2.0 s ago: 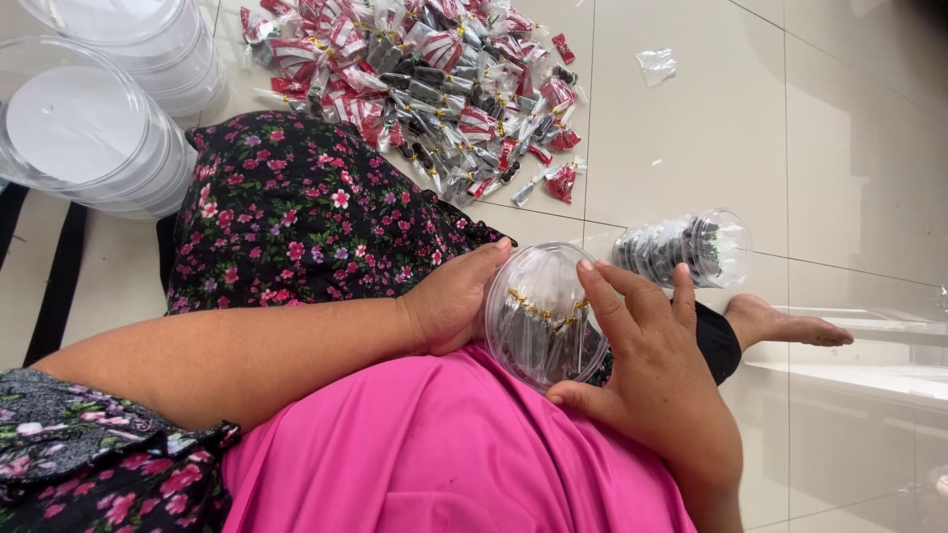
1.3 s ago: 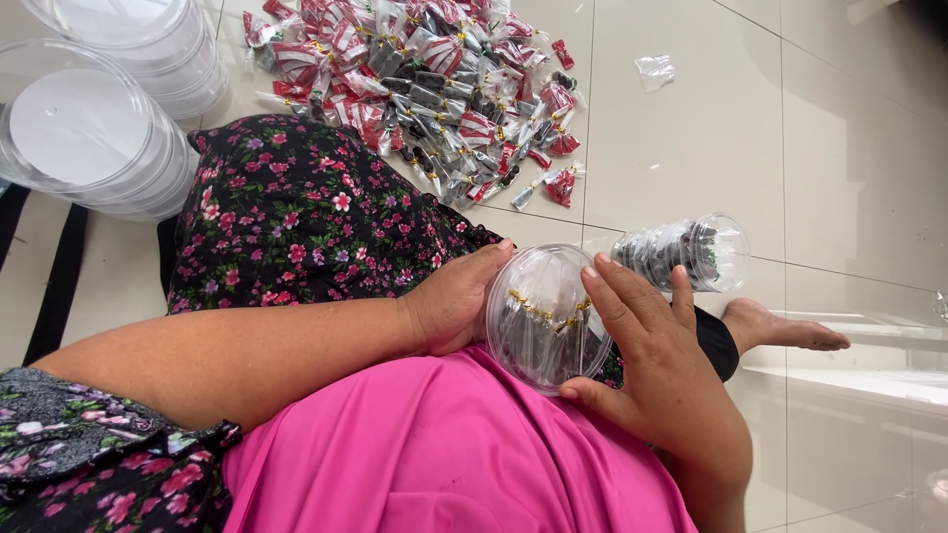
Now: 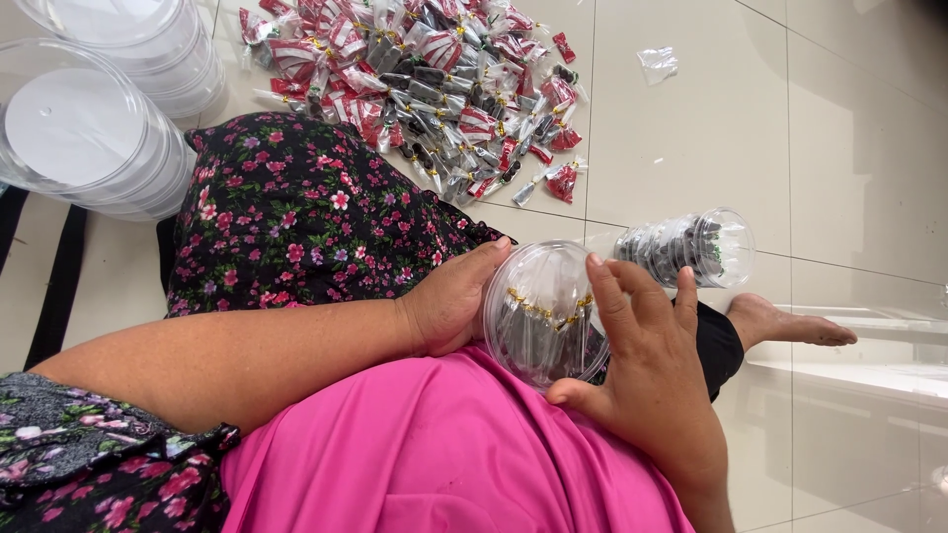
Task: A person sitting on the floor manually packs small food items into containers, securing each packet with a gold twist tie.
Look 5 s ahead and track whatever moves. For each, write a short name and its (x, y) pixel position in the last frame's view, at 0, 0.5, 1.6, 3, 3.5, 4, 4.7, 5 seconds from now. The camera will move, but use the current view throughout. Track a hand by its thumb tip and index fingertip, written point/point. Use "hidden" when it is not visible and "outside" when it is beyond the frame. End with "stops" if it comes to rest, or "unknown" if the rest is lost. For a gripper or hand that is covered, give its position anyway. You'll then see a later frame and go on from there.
left hand: (504, 245)/(540, 267) (501, 242)/(538, 267) (504, 243)/(543, 273) (507, 243)/(552, 269) (503, 240)/(548, 261) (508, 242)/(555, 263) stops
right hand: (534, 406)/(589, 261) (528, 397)/(561, 281) (524, 408)/(581, 267) (546, 407)/(580, 277) (536, 387)/(587, 270) (541, 396)/(584, 279) (531, 397)/(585, 269) (555, 395)/(579, 280)

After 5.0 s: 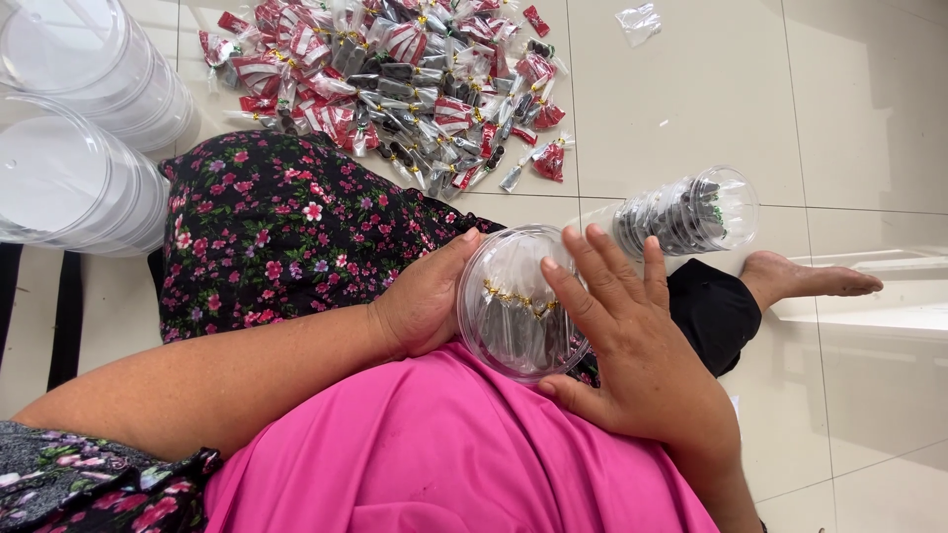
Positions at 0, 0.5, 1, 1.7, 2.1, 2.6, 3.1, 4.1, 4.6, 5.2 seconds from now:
round clear lidded container of gold-tied packets: (524, 303) (525, 303) (522, 304) (523, 303) (524, 304) (526, 306) (526, 303) (521, 285) (517, 280) (516, 292)
left hand: (477, 232)/(530, 245) (476, 232)/(532, 247) (475, 233)/(531, 248) (476, 233)/(531, 249) (477, 233)/(531, 249) (480, 235)/(529, 250) (473, 239)/(523, 242) (459, 223)/(518, 232) (452, 223)/(506, 229) (461, 225)/(518, 237)
right hand: (533, 382)/(541, 262) (516, 398)/(555, 250) (511, 393)/(559, 246) (507, 398)/(548, 250) (535, 358)/(546, 250) (528, 349)/(540, 243) (517, 343)/(537, 245) (526, 328)/(562, 231) (514, 366)/(552, 244) (513, 379)/(553, 245)

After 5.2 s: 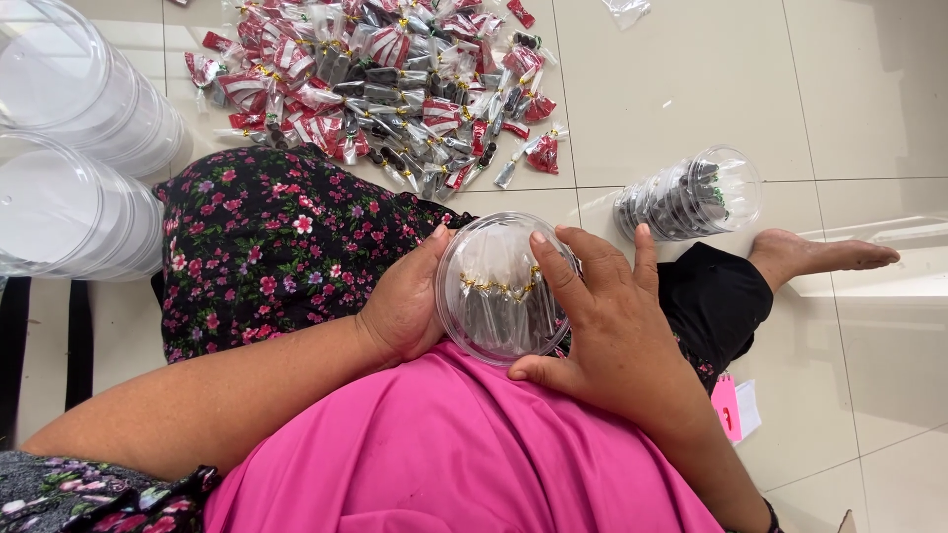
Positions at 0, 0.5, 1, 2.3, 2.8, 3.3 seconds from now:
round clear lidded container of gold-tied packets: (505, 289) (506, 290) (506, 287) (473, 265) stops
left hand: (446, 226)/(505, 234) (448, 226)/(506, 234) (443, 224)/(507, 233) (408, 209)/(465, 214) (408, 214)/(461, 217) (403, 217)/(465, 219)

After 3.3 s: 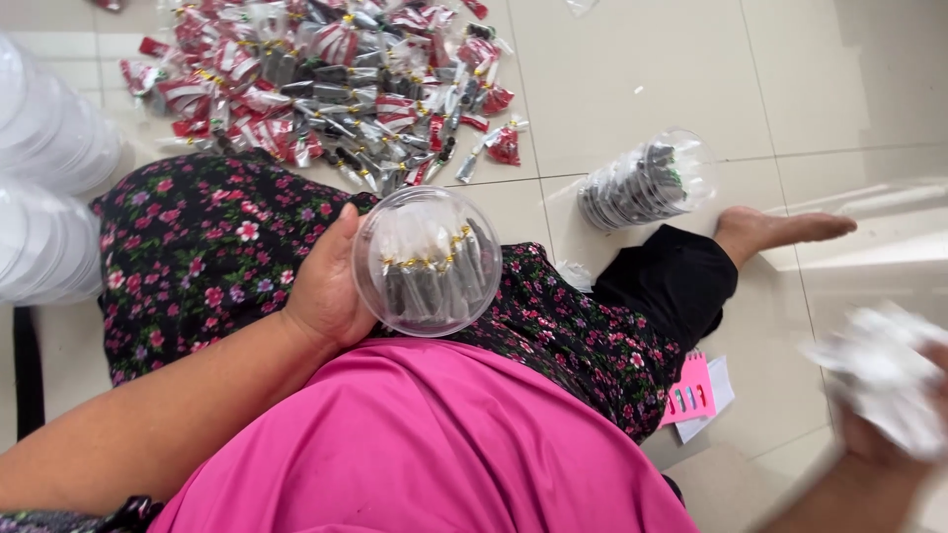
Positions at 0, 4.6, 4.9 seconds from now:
round clear lidded container of gold-tied packets: (427, 262) (435, 258) (454, 284)
left hand: (353, 208)/(420, 210) (366, 200)/(426, 203) (395, 218)/(451, 232)
right hand: (931, 381)/(913, 340) (822, 358)/(826, 349) (487, 337)/(486, 269)

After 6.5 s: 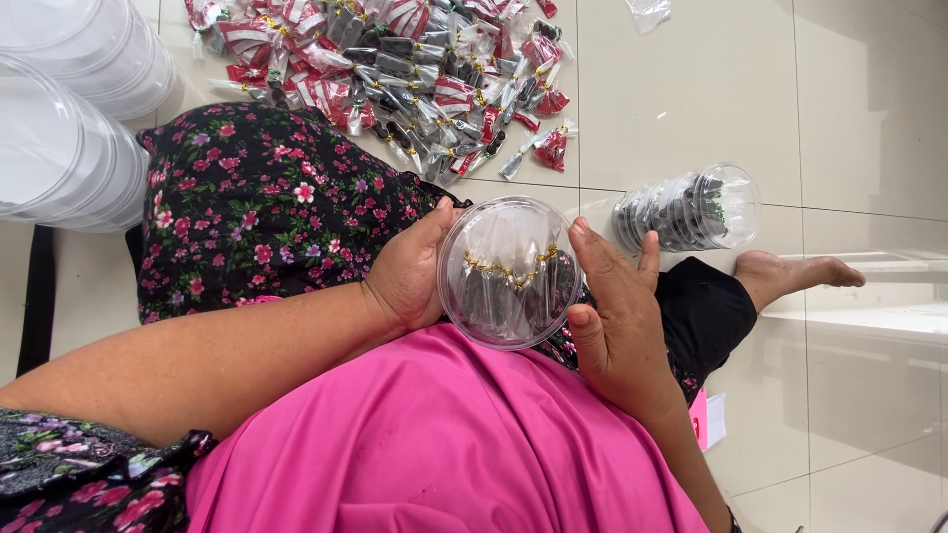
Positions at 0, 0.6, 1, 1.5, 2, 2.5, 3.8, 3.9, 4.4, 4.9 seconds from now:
left hand: (451, 200)/(496, 221) (445, 194)/(504, 220) (452, 196)/(512, 224) (454, 200)/(517, 214) (464, 208)/(519, 224) (460, 203)/(522, 219) (448, 195)/(506, 220) (444, 194)/(501, 217) (464, 217)/(509, 236) (455, 210)/(501, 228)
right hand: (574, 316)/(569, 228) (500, 347)/(530, 239) (516, 358)/(552, 229) (497, 347)/(543, 233) (510, 349)/(556, 230) (516, 356)/(567, 222) (528, 352)/(571, 220) (532, 343)/(570, 219) (487, 363)/(472, 253) (466, 331)/(488, 223)

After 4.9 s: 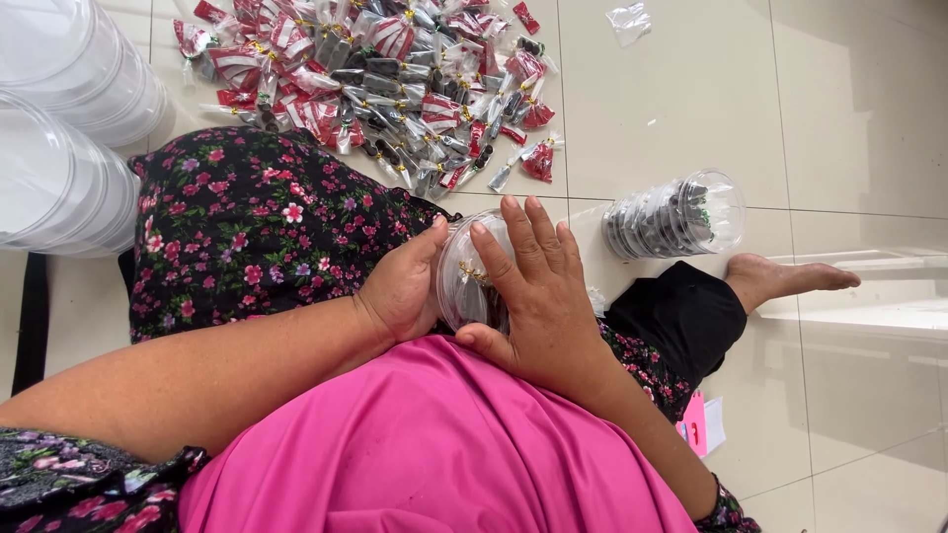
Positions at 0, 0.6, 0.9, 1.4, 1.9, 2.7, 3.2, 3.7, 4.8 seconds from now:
round clear lidded container of gold-tied packets: (495, 275) (506, 270) (513, 259) (502, 283) (507, 252) (526, 239) (680, 220) (575, 207) (582, 183)
left hand: (442, 219)/(488, 235) (444, 219)/(505, 222) (449, 224)/(500, 214) (448, 222)/(503, 235) (441, 214)/(484, 204) (405, 190)/(442, 207) (396, 190)/(426, 211) (405, 186)/(431, 209) (547, 405)/(528, 410)
right hand: (453, 337)/(473, 230) (487, 353)/(496, 247) (486, 327)/(511, 229) (483, 368)/(480, 259) (503, 317)/(526, 207) (578, 263)/(572, 232) (707, 251)/(690, 252) (593, 226)/(592, 239) (546, 251)/(544, 242)

